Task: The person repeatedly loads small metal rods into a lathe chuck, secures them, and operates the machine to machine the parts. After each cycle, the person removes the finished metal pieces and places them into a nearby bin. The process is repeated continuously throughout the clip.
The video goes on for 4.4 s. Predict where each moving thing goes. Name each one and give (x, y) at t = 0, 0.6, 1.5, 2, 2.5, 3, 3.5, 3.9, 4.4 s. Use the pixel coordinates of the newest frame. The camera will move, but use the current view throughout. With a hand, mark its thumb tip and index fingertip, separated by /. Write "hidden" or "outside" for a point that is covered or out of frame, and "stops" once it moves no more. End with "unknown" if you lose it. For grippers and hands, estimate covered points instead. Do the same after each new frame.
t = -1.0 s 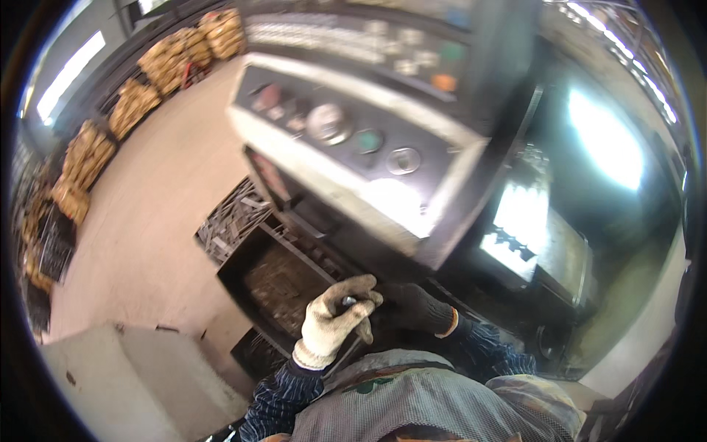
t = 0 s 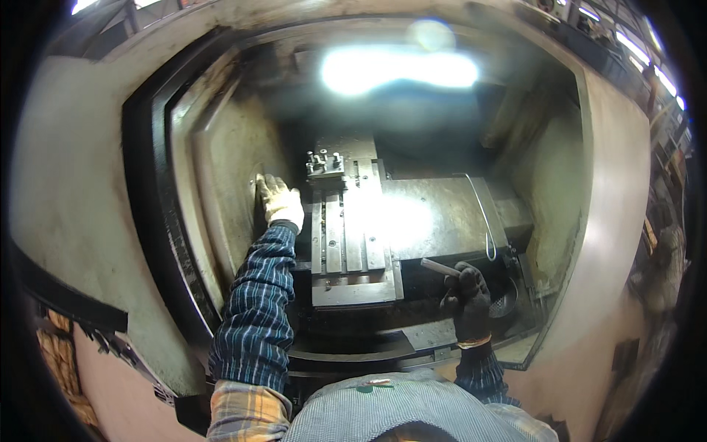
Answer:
short steel rod: (441, 269) (415, 247) (307, 197) hidden hidden hidden hidden hidden hidden
short steel rod: hidden hidden (192, 395) (128, 380) (153, 395) (186, 419) outside hidden hidden
left hand: (290, 198)/(282, 186) (438, 276)/(424, 272) (213, 384)/(185, 358) (119, 361)/(107, 349) (141, 372)/(125, 362) (178, 405)/(165, 388) outside unknown
right hand: (470, 271)/(458, 268) (440, 253)/(433, 246) (313, 193)/(316, 185) (295, 207)/(295, 200) (294, 204)/(288, 200) (315, 186)/(307, 174) (221, 369)/(210, 373) unknown

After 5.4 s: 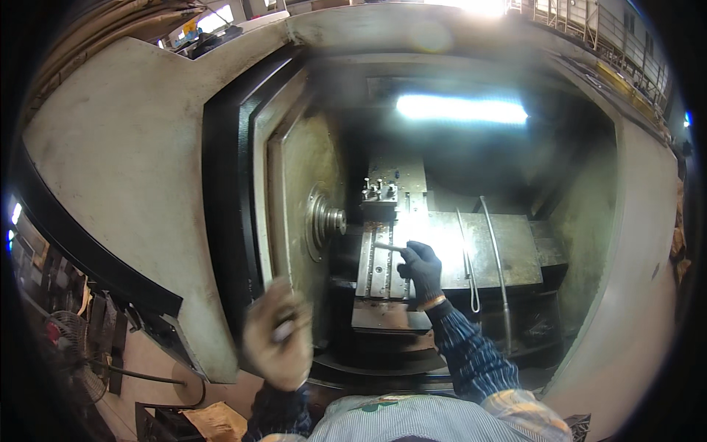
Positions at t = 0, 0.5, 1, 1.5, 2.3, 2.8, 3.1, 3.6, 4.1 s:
short steel rod: (390, 248) (354, 224) hidden hidden hidden hidden hidden hidden hidden
short steel rod: (284, 329) (245, 347) (214, 359) (189, 368) (360, 342) (420, 394) (422, 406) outside hidden
left hand: (299, 308)/(283, 285) (145, 340)/(138, 329) (150, 338)/(140, 327) (174, 344)/(165, 335) (387, 364)/(401, 350) (443, 414)/(456, 407) (442, 431)/(452, 419) outside unknown
right hand: (405, 249)/(407, 245) (366, 217)/(363, 219) (331, 234)/(359, 217) (330, 213)/(349, 211) (515, 418)/(519, 411) outside outside outside unknown

